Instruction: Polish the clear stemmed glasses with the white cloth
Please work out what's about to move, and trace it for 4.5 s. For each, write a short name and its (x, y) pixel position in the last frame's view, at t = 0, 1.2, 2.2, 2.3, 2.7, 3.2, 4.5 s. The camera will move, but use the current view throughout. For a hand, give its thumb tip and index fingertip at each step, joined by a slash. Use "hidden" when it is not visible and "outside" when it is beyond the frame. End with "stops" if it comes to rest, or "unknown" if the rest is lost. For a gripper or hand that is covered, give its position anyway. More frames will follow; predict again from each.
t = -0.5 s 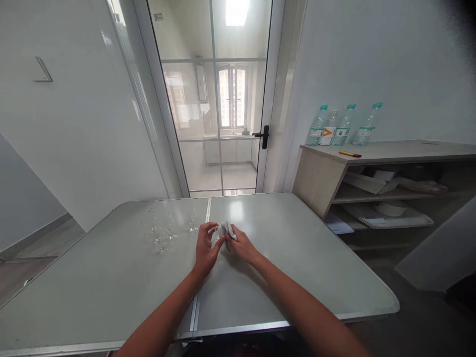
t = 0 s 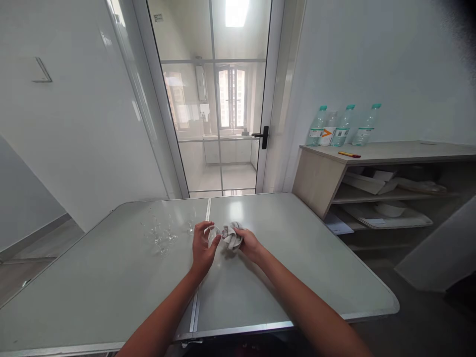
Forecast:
white cloth: (231, 237) (230, 238) (242, 249) (243, 250) (248, 253) (257, 244) (229, 232)
clear stemmed glass: (216, 235) (217, 235) (220, 230) (220, 230) (243, 217) (261, 214) (268, 215)
clear stemmed glass: (193, 218) (193, 218) (193, 218) (193, 218) (193, 218) (191, 218) (217, 230)
left hand: (219, 236)/(211, 225) (217, 233)/(208, 224) (223, 234)/(217, 220) (223, 234)/(215, 219) (202, 224)/(200, 213) (194, 221)/(192, 211) (218, 231)/(210, 229)
right hand: (233, 228)/(229, 231) (237, 228)/(236, 231) (229, 257)/(220, 250) (229, 256)/(221, 252) (246, 239)/(242, 234) (261, 232)/(259, 227) (233, 225)/(231, 228)

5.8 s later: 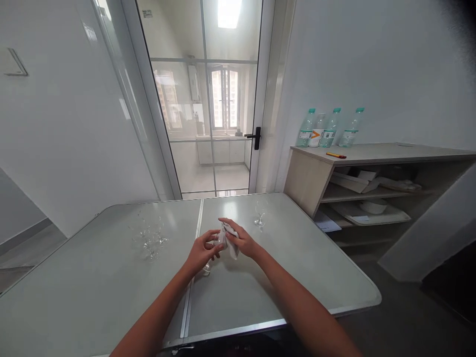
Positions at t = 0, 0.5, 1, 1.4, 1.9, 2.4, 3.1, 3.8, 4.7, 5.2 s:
white cloth: (229, 241) (226, 230) (233, 236) (228, 240) (232, 239) (227, 240) (231, 246) (228, 238) (231, 228) (226, 217)
clear stemmed glass: (213, 250) (216, 237) (217, 251) (214, 251) (214, 251) (213, 252) (216, 251) (214, 248) (219, 237) (211, 243)
left hand: (223, 245)/(221, 233) (223, 247)/(219, 230) (226, 248)/(226, 237) (222, 243)/(226, 237) (225, 249)/(225, 236) (224, 245)/(226, 239) (227, 252)/(227, 237) (224, 244)/(223, 231) (221, 241)/(219, 230) (218, 235)/(219, 239)
right hand: (227, 232)/(219, 220) (226, 231)/(222, 215) (232, 224)/(225, 221) (227, 234)/(218, 224) (228, 229)/(222, 226) (225, 236)/(216, 230) (226, 235)/(217, 231) (230, 226)/(223, 222) (238, 218)/(236, 223) (222, 235)/(214, 224)

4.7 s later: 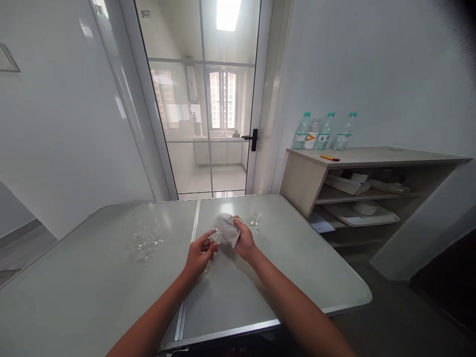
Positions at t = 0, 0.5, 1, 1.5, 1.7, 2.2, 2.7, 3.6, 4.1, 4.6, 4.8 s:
white cloth: (228, 229) (223, 218) (226, 234) (224, 222) (219, 222) (229, 234) (221, 213) (223, 231) (216, 237) (218, 251) (211, 263)
clear stemmed glass: (216, 238) (208, 244) (219, 241) (205, 242) (207, 245) (220, 244) (208, 244) (216, 235) (207, 240) (211, 241) (211, 235)
left hand: (217, 242)/(216, 231) (214, 236)/(215, 240) (221, 250)/(215, 250) (209, 234)/(206, 244) (214, 241)/(210, 245) (220, 249)/(215, 245) (213, 237)/(212, 248) (215, 237)/(214, 248) (209, 234)/(213, 243) (213, 242)/(206, 243) (213, 240)/(210, 227)
right hand: (234, 219)/(233, 224) (218, 236)/(211, 225) (231, 222)/(226, 230) (219, 235)/(214, 223) (214, 246)/(206, 235) (230, 224)/(229, 233) (214, 247)/(206, 239) (229, 223)/(223, 227) (223, 230)/(210, 230) unknown

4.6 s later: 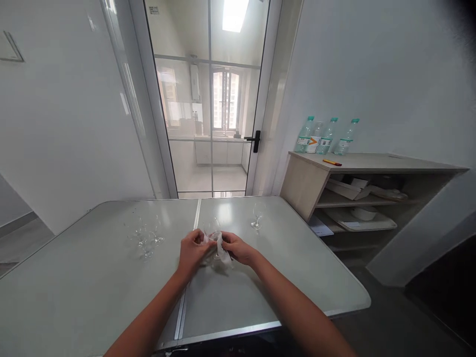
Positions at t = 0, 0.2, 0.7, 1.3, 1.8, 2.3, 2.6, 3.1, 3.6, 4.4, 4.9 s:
white cloth: (219, 251) (212, 263) (211, 263) (214, 267) (213, 271) (223, 234) (222, 253) (224, 250) (224, 244) (227, 250) (226, 253)
left hand: (214, 241)/(208, 243) (215, 239)/(212, 227) (207, 233)/(208, 228) (211, 236)/(214, 229) (209, 238)/(212, 232) (212, 241)/(204, 227) (220, 252)/(213, 230) (219, 250)/(217, 232) stops

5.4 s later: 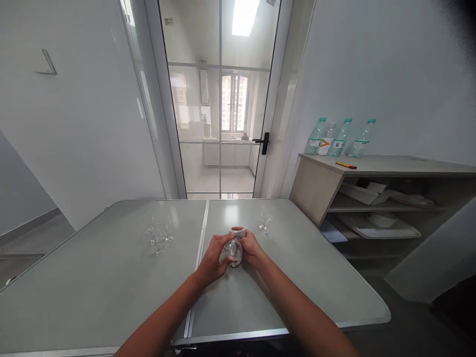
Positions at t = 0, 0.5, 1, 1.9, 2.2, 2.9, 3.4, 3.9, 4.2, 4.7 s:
white cloth: (235, 248) (235, 245) (233, 253) hidden hidden hidden (252, 261) (256, 259) (257, 257) (259, 256)
clear stemmed glass: (231, 250) (233, 251) (224, 241) (219, 236) (219, 240) (231, 226) (242, 219) (249, 221) (252, 220) (255, 220)
left hand: (232, 255)/(232, 237) (232, 256)/(232, 237) (224, 248)/(220, 229) (220, 237)/(212, 224) (222, 236)/(213, 225) (216, 233)/(208, 225) (205, 234)/(200, 226) (195, 238)/(183, 232) (191, 237)/(178, 233) (182, 225)/(172, 212)
right hand: (232, 242)/(232, 230) (231, 243)/(231, 236) (231, 240)/(225, 234) (237, 256)/(229, 255) (235, 268)/(216, 258) (238, 258)/(227, 244) (245, 248)/(238, 236) (251, 244)/(245, 233) (253, 243)/(248, 232) (255, 242)/(250, 231)

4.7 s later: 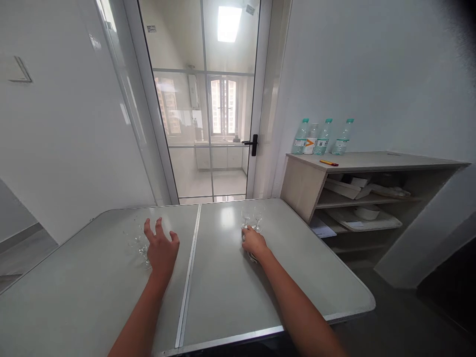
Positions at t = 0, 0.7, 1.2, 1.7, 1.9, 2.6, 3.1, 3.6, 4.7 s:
white cloth: (252, 258) (252, 257) (246, 264) (237, 272) (232, 270) (214, 258) (225, 252) (224, 239) (225, 247)
clear stemmed glass: (157, 231) (158, 232) (164, 231) (212, 238) (214, 232) (207, 237) (206, 234) (214, 238) (218, 247)
left hand: (172, 232)/(161, 219) (169, 233)/(159, 225) (168, 232)/(170, 228) (206, 241)/(204, 239) (210, 239)/(205, 228) (204, 239)/(205, 234) (204, 239)/(201, 229) (213, 248)/(211, 233) (220, 253)/(219, 242)
right hand: (248, 244)/(243, 233) (248, 244)/(243, 233) (242, 238)/(239, 239) (213, 250)/(212, 252) (213, 246)/(211, 253) (219, 240)/(216, 241) (228, 240)/(230, 236) (225, 238)/(223, 220) (226, 230)/(219, 225)

